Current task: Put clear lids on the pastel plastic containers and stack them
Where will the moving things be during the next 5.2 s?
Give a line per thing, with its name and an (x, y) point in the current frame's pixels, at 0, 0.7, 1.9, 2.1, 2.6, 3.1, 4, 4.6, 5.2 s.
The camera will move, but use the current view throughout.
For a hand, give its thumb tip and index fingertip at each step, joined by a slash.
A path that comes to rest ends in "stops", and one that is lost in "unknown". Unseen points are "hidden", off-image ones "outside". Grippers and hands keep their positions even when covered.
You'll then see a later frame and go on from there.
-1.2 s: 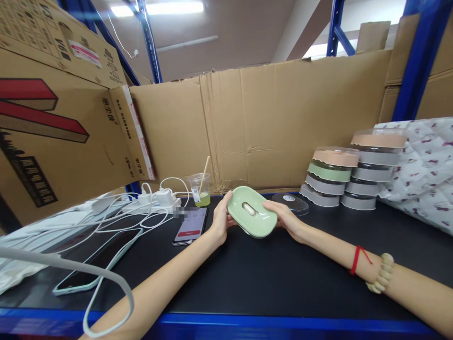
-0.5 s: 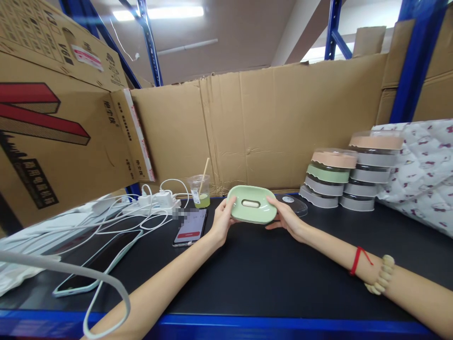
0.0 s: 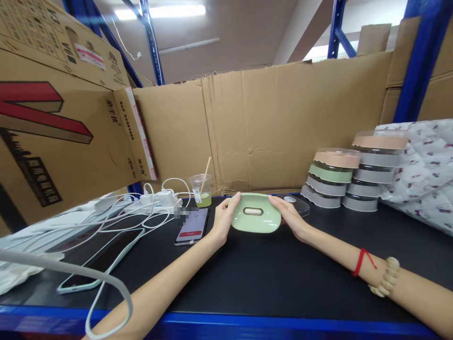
pastel green oval container: (256, 213) (251, 207) (254, 220) (254, 219) (255, 220) (254, 220) (250, 216) (251, 215) (270, 202)
clear oval plastic lid: (294, 204) (294, 204) (281, 204) (266, 201) (256, 210) (255, 210) (250, 206) (251, 205) (271, 195)
left hand: (242, 194)/(243, 203) (240, 194)/(238, 203) (239, 209)/(243, 208) (237, 204)/(248, 207) (237, 202)/(250, 205) (238, 202)/(247, 207) (233, 203)/(240, 204) stops
right hand: (264, 196)/(258, 200) (254, 210)/(257, 205) (275, 210)/(277, 199) (266, 206)/(262, 197) (255, 221)/(251, 205) (254, 225)/(250, 206) (261, 229)/(250, 204) (273, 219)/(251, 204) (281, 207)/(262, 194)

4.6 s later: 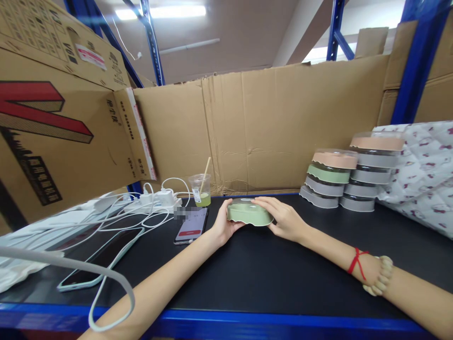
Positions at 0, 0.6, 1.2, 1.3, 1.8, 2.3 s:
pastel green oval container: (250, 214) (269, 202) (292, 198) stops
clear oval plastic lid: (250, 205) (270, 194) (293, 190) stops
right hand: (271, 218)/(250, 203) (280, 207)/(261, 194) (291, 201)/(285, 191) (293, 201)/(286, 192) (294, 204)/(288, 190) (276, 212)/(270, 213)

